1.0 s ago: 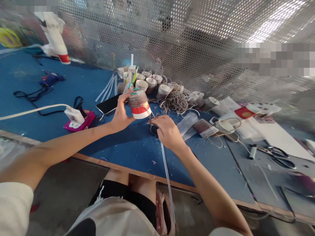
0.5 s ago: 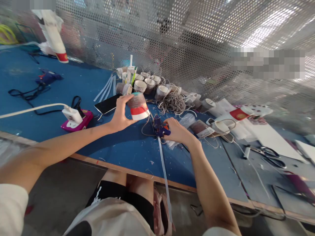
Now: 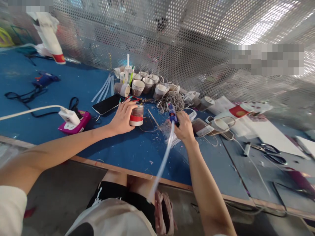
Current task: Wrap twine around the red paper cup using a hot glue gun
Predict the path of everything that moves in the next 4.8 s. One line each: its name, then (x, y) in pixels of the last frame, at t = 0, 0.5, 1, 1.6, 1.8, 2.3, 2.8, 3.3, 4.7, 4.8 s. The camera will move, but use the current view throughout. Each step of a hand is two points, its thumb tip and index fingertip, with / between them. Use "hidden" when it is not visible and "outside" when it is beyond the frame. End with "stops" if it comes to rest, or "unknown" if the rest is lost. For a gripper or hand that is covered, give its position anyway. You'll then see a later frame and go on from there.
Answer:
red paper cup wrapped in twine: (136, 115) (139, 112) (140, 114) (140, 113) (139, 113) (140, 113) (140, 112) (139, 112) (143, 121) (143, 121)
blue hot glue gun with long glue stick: (172, 115) (176, 125) (171, 125) (172, 126) (173, 126) (175, 125) (171, 121) (171, 126) stops
strand of twine: (147, 130) (147, 130) (147, 130) (147, 130) (147, 130) (147, 130) (147, 130) (153, 120) (160, 120) (160, 120)
left hand: (134, 122)/(138, 107) (142, 123)/(135, 103) (142, 125)/(137, 104) (142, 125)/(136, 104) (142, 124)/(136, 103) (142, 125)/(135, 102) (141, 126)/(134, 101) (141, 127)/(133, 100) (141, 134)/(140, 109) (141, 135)/(140, 109)
right hand: (170, 121)/(173, 120) (162, 124)/(164, 130) (155, 127)/(160, 135) (154, 128)/(162, 138) (155, 127)/(163, 138) (156, 126)/(163, 134) (171, 126)/(174, 118) (151, 124)/(152, 120) (167, 115)/(165, 124) (166, 115)/(164, 124)

